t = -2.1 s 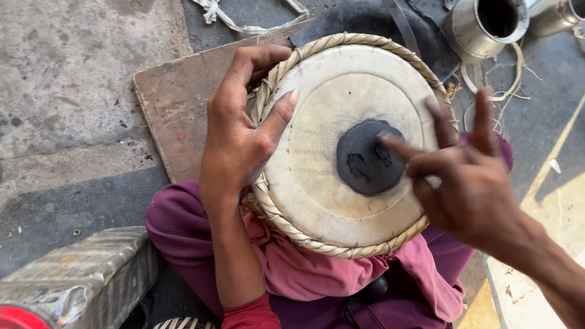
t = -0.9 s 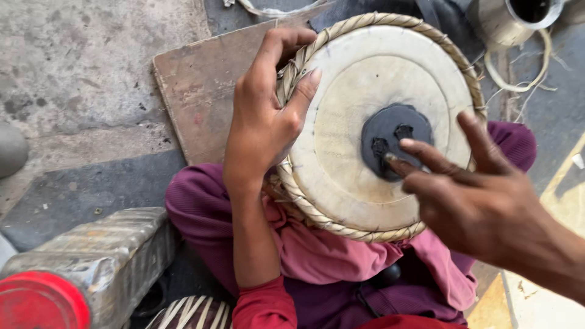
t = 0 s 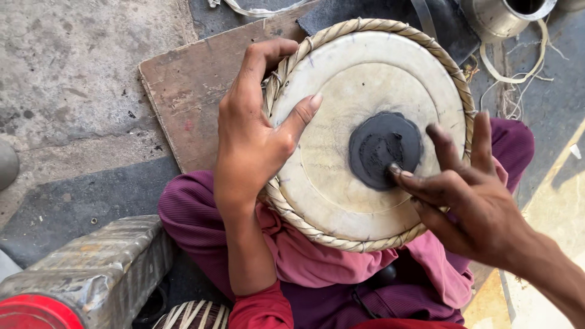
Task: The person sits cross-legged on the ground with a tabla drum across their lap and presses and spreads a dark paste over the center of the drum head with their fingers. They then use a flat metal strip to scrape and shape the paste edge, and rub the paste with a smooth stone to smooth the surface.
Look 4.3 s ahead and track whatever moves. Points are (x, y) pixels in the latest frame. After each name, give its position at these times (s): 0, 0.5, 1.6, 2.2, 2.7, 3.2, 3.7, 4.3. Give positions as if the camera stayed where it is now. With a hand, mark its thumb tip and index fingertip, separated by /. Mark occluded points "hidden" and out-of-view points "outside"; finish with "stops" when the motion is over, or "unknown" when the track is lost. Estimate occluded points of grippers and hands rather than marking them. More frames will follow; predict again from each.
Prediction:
tabla drum with braided rim: (367, 135) (369, 136) (379, 137) stops
left hand: (319, 96)/(292, 48) (314, 100)/(290, 67) (321, 100)/(311, 84) (322, 108)/(314, 87) (320, 109)/(311, 91) (318, 114)/(308, 94) (319, 118)/(313, 102) (320, 115)/(312, 101)
right hand: (411, 191)/(406, 173) (412, 188)/(411, 169) (416, 190)/(403, 172) (423, 184)/(414, 175) (422, 193)/(409, 173) (423, 189)/(419, 167) (413, 190)/(411, 173) (410, 182)/(403, 160)

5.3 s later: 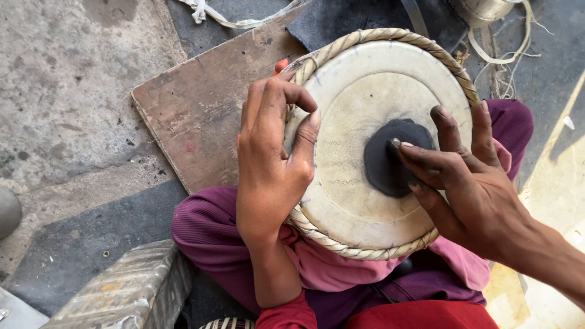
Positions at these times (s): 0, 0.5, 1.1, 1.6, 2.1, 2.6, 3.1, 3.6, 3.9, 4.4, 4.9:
tabla drum with braided rim: (379, 143) (380, 143) (380, 145) (378, 146) (378, 145) (370, 135) (392, 143) stops
left hand: (315, 114)/(305, 102) (318, 119)/(308, 104) (314, 117)/(305, 107) (315, 120)/(303, 113) (314, 120)/(304, 111) (292, 150)/(270, 130) (356, 133)/(311, 59) (334, 123)/(326, 91) (333, 124)/(332, 99) (329, 127)/(327, 104) (328, 130)/(332, 110)
right hand: (424, 178)/(418, 137) (419, 199)/(396, 181) (412, 215)/(403, 190) (429, 179)/(425, 157) (409, 182)/(394, 160) (460, 129)/(516, 87) (426, 178)/(412, 159) (418, 154)/(403, 135) (423, 170)/(419, 145) (422, 158)/(414, 135) (409, 169)/(396, 158)

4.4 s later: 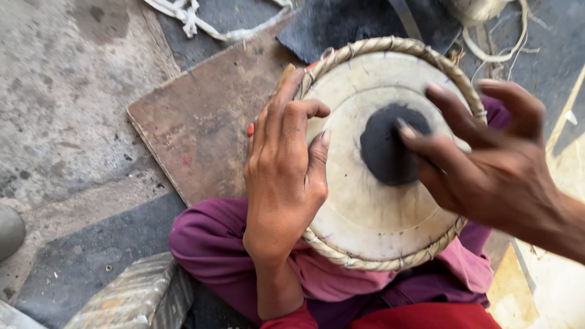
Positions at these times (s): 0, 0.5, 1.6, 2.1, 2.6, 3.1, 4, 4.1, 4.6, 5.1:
tabla drum with braided rim: (388, 154) (383, 154) (384, 150) (388, 155) (384, 153) (385, 153) (385, 150) (388, 150) (371, 138) (380, 132)
left hand: (323, 137)/(319, 115) (321, 139)/(325, 120) (315, 136)/(316, 111) (308, 115)/(286, 74) (301, 119)/(290, 78) (298, 120)/(287, 77) (299, 122)/(287, 79) (299, 122)/(287, 80) (277, 136)/(243, 113) (316, 118)/(284, 80)
right hand: (419, 163)/(410, 141) (407, 175)/(393, 164) (441, 149)/(478, 109) (416, 166)/(395, 149) (409, 150)/(391, 129) (391, 181)/(374, 169) (391, 162)/(381, 141) (414, 143)/(410, 122) (448, 121)/(456, 105) (412, 136)/(408, 109)

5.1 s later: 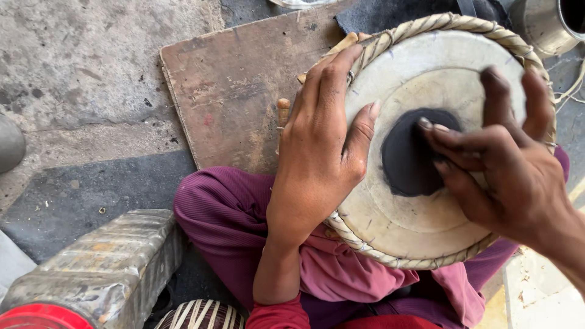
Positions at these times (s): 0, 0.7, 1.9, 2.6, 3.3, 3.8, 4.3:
tabla drum with braided rim: (437, 142) (435, 144) (433, 146) (371, 166) (382, 176) (385, 175) (421, 166)
flat metal strip: (466, 7) (466, 7) (466, 7) (447, 4) (471, 14) stops
left hand: (369, 111)/(350, 61) (371, 107)/(352, 55) (368, 105)/(350, 51) (316, 120)/(309, 58) (335, 124)/(325, 69) (339, 122)/(333, 65) (371, 102)/(370, 50)
right hand: (454, 156)/(461, 127) (439, 206)/(427, 189) (463, 150)/(449, 130) (447, 76)/(462, 45) (401, 82)/(399, 59) (402, 85)/(405, 82) (503, 157)/(524, 128)

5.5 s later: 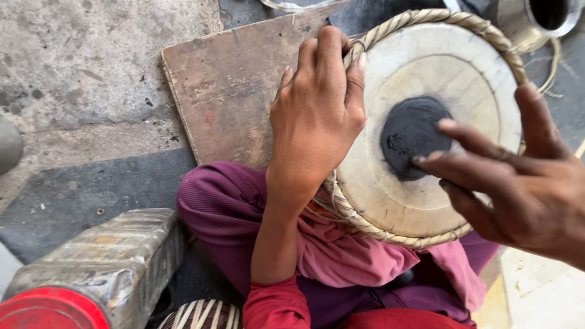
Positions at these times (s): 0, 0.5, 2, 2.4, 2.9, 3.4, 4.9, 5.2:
left hand: (356, 63)/(341, 51) (363, 62)/(343, 47) (359, 68)/(343, 46) (359, 71)/(342, 53) (360, 67)/(339, 50) (357, 72)/(342, 47) (355, 74)/(340, 31) (353, 73)/(337, 31)
right hand: (443, 180)/(434, 156) (434, 181)/(424, 172) (435, 187)/(427, 172) (427, 162)/(413, 156) (433, 188)/(433, 174) (449, 152)/(455, 133) (414, 205)/(412, 191) (417, 172)/(411, 155)

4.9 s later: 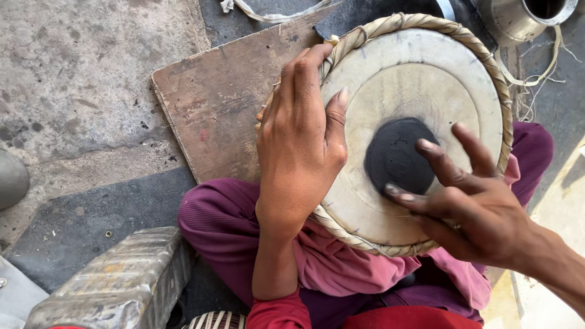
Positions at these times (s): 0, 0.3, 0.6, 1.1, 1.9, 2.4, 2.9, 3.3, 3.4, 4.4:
left hand: (340, 92)/(321, 53) (338, 91)/(318, 53) (338, 91)/(322, 47) (336, 89)/(320, 48) (351, 94)/(313, 35) (350, 93)/(314, 38) (350, 92)/(316, 43) stops
right hand: (410, 215)/(406, 202) (412, 180)/(405, 164) (418, 203)/(421, 189) (413, 162)/(409, 149) (466, 146)/(475, 130) (447, 186)/(440, 181) (449, 147)/(439, 131) (441, 192)/(439, 186) (440, 190)/(434, 189) (432, 170)/(423, 168)

